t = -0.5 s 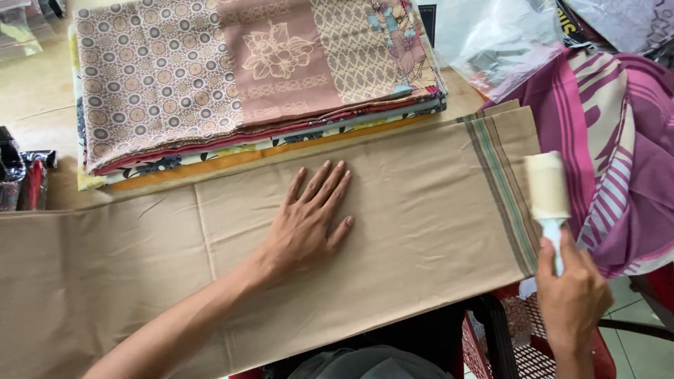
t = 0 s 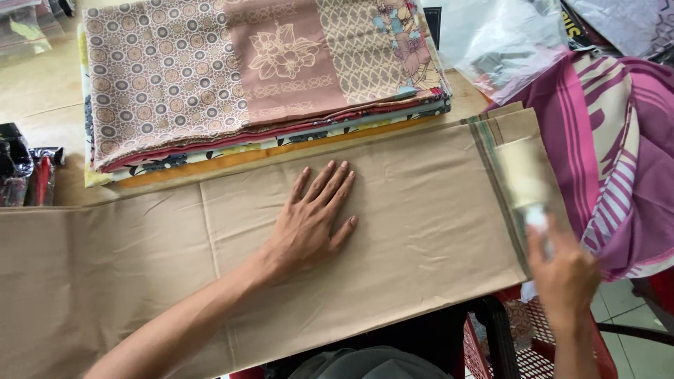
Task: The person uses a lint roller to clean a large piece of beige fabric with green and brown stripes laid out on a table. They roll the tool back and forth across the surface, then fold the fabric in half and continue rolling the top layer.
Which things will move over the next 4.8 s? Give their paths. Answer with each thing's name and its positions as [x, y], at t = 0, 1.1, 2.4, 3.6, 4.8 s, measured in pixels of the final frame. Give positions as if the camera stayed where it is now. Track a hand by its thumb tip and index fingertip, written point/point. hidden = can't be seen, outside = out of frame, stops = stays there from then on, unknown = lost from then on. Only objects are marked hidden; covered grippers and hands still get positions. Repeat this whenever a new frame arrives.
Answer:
lint roller with white handle: [529, 189] [544, 178] [507, 146] [502, 159] [387, 220]
left hand: [356, 220]/[354, 172] [355, 221]/[353, 172] [346, 205]/[335, 156] [312, 184]/[323, 153] [325, 196]/[327, 154]
right hand: [530, 234]/[542, 234] [549, 217]/[560, 217] [502, 190]/[514, 187] [496, 195]/[511, 189] [417, 259]/[425, 256]

